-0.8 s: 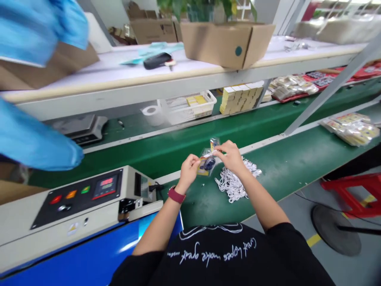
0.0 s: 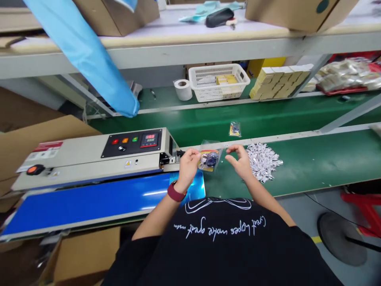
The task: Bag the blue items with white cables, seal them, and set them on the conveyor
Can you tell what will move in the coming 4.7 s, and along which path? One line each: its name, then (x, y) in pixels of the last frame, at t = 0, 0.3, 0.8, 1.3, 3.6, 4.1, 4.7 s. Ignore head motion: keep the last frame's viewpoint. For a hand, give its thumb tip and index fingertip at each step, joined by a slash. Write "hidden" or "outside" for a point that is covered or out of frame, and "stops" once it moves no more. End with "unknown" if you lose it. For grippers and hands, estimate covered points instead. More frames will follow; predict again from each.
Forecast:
clear bag with blue item and yellow card: (209, 158) (194, 175) (176, 194) (177, 201) (110, 187) hidden hidden
clear bag with blue item and yellow card: (235, 129) (235, 129) (235, 129) (235, 129) (235, 129) (229, 131) (224, 134)
left hand: (202, 154)/(200, 156) (190, 170)/(190, 171) (175, 187)/(177, 185) (178, 185)/(182, 187) (142, 181)/(143, 182) unknown
right hand: (223, 156)/(224, 150) (207, 170)/(208, 173) (188, 181)/(189, 178) (189, 184)/(190, 184) (205, 183)/(203, 183) (233, 160)/(230, 158) (241, 166)/(241, 165)

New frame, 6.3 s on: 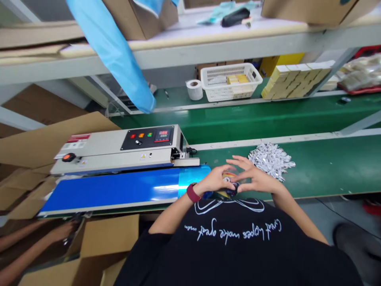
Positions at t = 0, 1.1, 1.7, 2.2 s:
clear bag with blue item and yellow card: (227, 187) (206, 184) (201, 183) (187, 178)
coiled white cable: (227, 180) (204, 185) (203, 182) (189, 178)
left hand: (236, 189)/(237, 171) (200, 175)/(202, 178) (196, 176)/(199, 178) (185, 178)/(187, 176)
right hand: (237, 191)/(231, 183) (220, 180)/(221, 181) (213, 173)/(215, 176) (199, 169)/(202, 173)

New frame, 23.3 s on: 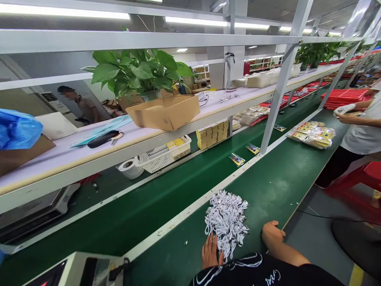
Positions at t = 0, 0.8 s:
left hand: (221, 252)/(221, 235) (213, 239)/(213, 241)
right hand: (275, 222)/(274, 226) (288, 226)/(280, 228)

